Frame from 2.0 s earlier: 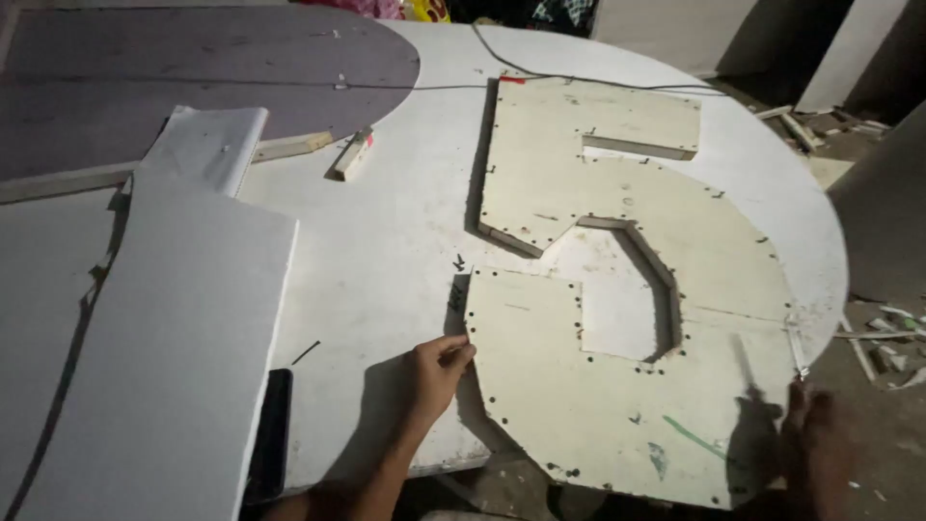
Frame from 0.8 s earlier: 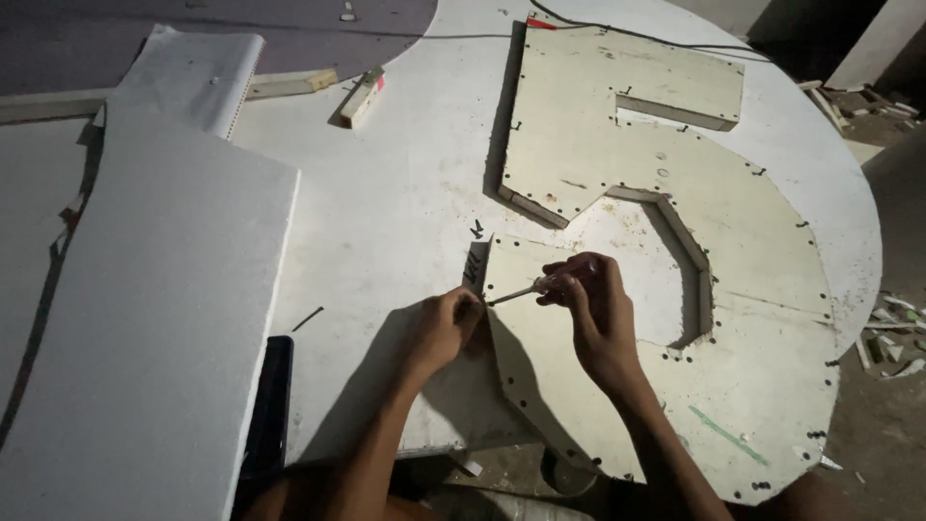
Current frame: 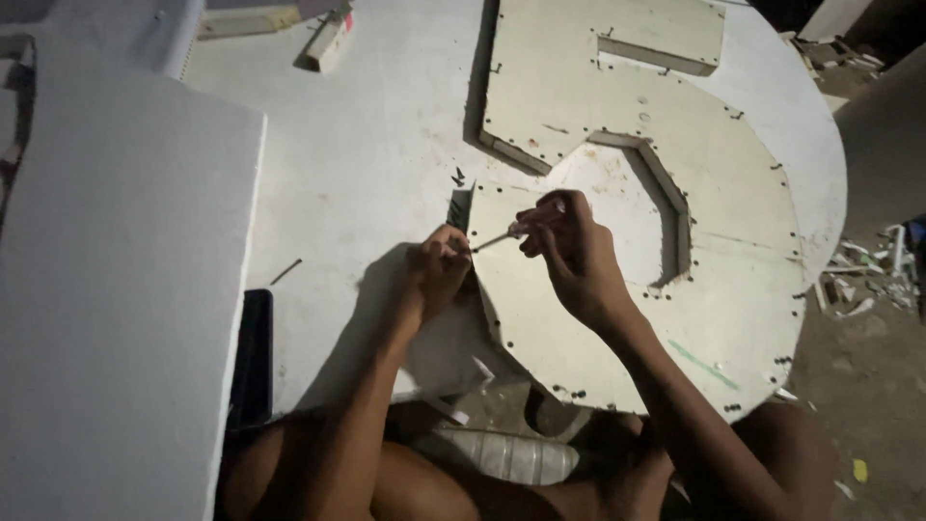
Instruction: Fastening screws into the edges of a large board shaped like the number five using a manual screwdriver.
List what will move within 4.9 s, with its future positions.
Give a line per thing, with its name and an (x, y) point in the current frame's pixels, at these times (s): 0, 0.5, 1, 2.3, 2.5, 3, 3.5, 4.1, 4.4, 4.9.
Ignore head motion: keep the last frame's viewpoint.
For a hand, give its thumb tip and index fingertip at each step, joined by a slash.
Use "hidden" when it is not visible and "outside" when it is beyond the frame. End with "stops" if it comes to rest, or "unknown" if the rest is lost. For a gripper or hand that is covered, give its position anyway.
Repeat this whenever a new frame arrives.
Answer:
red-handled screwdriver: (519, 230) (555, 313) (551, 333) (559, 295) (537, 308) (529, 289) (544, 299) (542, 302) (538, 301) (545, 306)
black screw: (472, 252) (508, 350) (502, 351) hidden hidden hidden hidden hidden (509, 328) (511, 332)
left hand: (473, 256)/(468, 254) (466, 265)/(483, 243) (489, 270)/(477, 241) (541, 320)/(554, 293) (531, 326)/(519, 331) (527, 322)/(529, 317) (523, 315)/(530, 314) (529, 317)/(532, 316) (517, 316)/(525, 299) (524, 317)/(528, 314)
right hand: (539, 226)/(541, 205) (580, 290)/(573, 277) (574, 330)/(574, 310) (552, 306)/(563, 295) (538, 303)/(555, 305) (530, 294)/(532, 291) (545, 288)/(563, 300) (553, 289)/(572, 302) (561, 286)/(575, 296) (562, 290)/(570, 297)

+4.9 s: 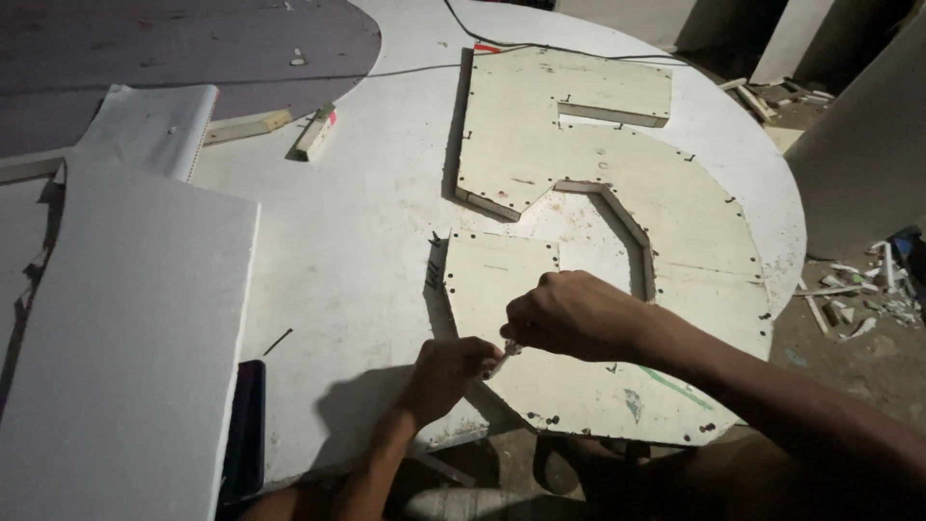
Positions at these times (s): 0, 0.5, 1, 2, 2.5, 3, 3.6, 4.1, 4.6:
red-handled screwdriver: (511, 349) (508, 347) (510, 339) (499, 334) (489, 333) (495, 344) (495, 343) (503, 348) (509, 356)
left hand: (496, 362)/(500, 359) (498, 357)/(508, 360) (497, 348)/(511, 347) (484, 363)/(498, 363) (531, 361)/(521, 344) (504, 358)/(506, 361) (514, 333)/(512, 332) (520, 338)/(515, 333) (539, 342)/(525, 349)
right hand: (518, 332)/(528, 338) (504, 331)/(526, 335) (503, 318)/(534, 327) (496, 318)/(513, 316) (487, 336)/(507, 334) (509, 327)/(529, 344) (508, 353)/(524, 351) (499, 356)/(509, 343) (511, 365)/(507, 326)

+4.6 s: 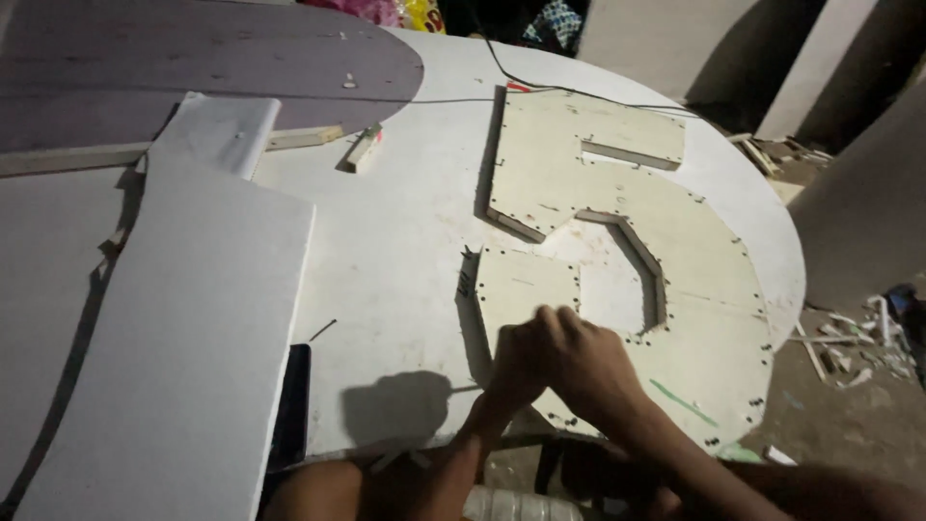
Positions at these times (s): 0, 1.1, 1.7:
red-handled screwdriver: (538, 352) (563, 343) (538, 340)
left hand: (564, 343)/(551, 349) (602, 323)/(562, 354) (552, 306)/(551, 326)
right hand: (543, 357)/(542, 323) (553, 398)/(558, 375) (554, 403)/(555, 377)

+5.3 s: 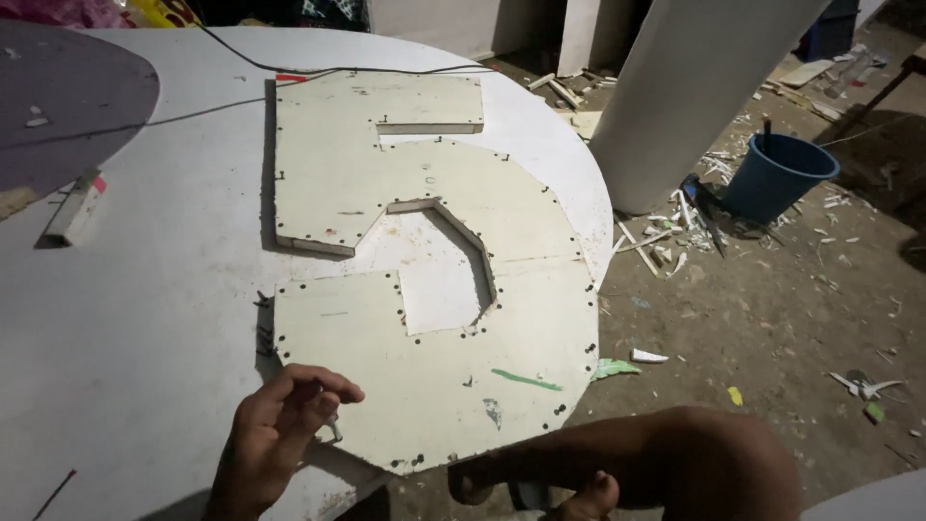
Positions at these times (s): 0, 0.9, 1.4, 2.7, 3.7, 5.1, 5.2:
red-handled screwdriver: (324, 411) (320, 406) (341, 389) (344, 378) (335, 391) (348, 379) (346, 387)
left hand: (332, 393)/(345, 394) (335, 424)/(338, 432) (351, 414)/(363, 412) (358, 409)/(364, 408) (360, 431)/(352, 433) (356, 422)/(346, 441) (356, 422)/(349, 438)
right hand: outside/(233, 507) (303, 353)/(334, 399) (308, 373)/(366, 386) (330, 321)/(333, 346) (303, 374)/(357, 394) (328, 403)/(362, 396) (321, 383)/(376, 386)

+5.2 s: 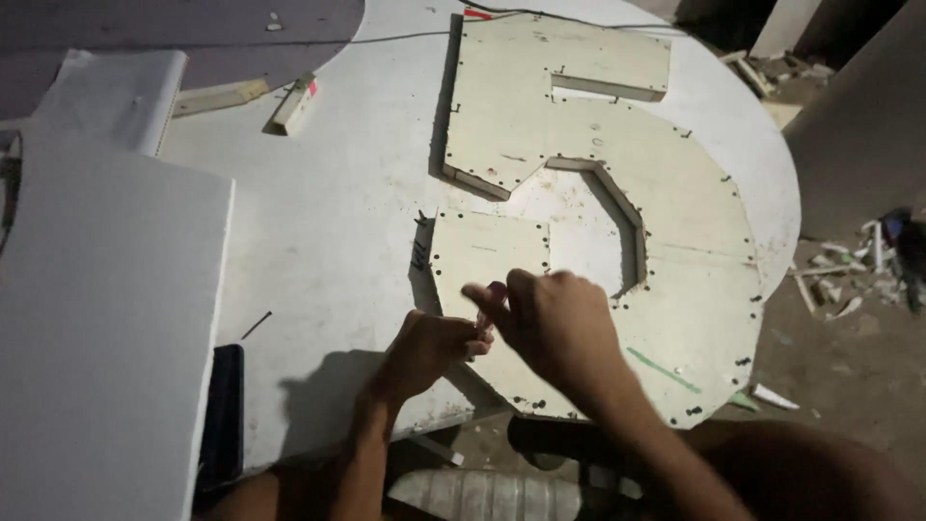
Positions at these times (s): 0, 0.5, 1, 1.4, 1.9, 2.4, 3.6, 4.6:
left hand: (485, 345)/(478, 357) (491, 329)/(504, 314) (512, 337)/(512, 298) (522, 342)/(492, 323) (501, 334)/(480, 315) (514, 334)/(484, 313) (510, 339)/(494, 315) (506, 329)/(495, 331)
right hand: (476, 297)/(520, 316) (522, 327)/(521, 324) (523, 330)/(511, 325) (501, 319)/(509, 312) (494, 312)/(498, 292) (494, 335)/(469, 293) (505, 309)/(506, 296) (487, 333)/(482, 322)

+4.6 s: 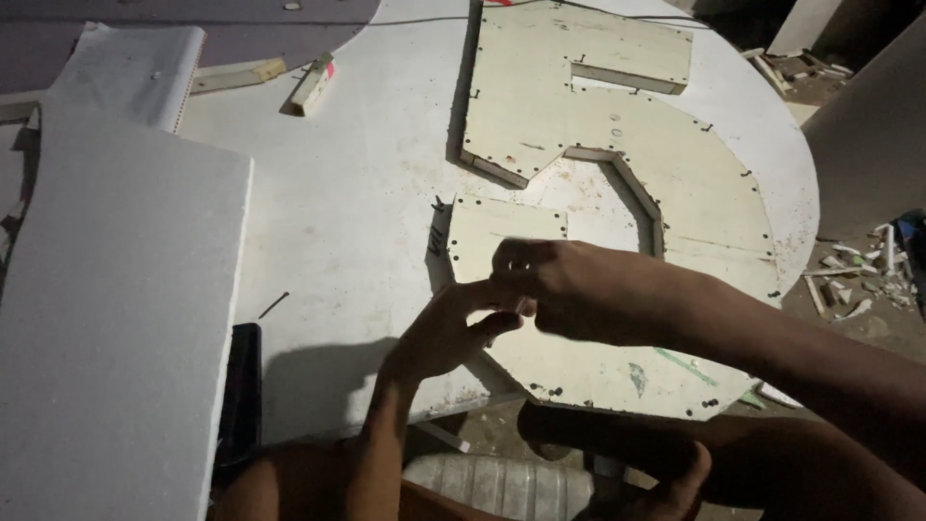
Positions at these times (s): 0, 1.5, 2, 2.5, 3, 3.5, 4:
red-handled screwdriver: (521, 304) (492, 235) (504, 249) (507, 253) (495, 238) (483, 231) (482, 227)
left hand: (531, 317)/(520, 319) (462, 283)/(465, 294) (479, 305)/(474, 306) (476, 282)/(470, 270) (480, 271)/(486, 264) (499, 245)/(505, 239) (494, 241)/(494, 238)
right hand: (516, 321)/(510, 309) (518, 226)/(514, 215) (533, 236)/(540, 235) (540, 240)/(531, 238) (497, 215)/(519, 214) (491, 235)/(503, 238) (489, 235)/(477, 207)

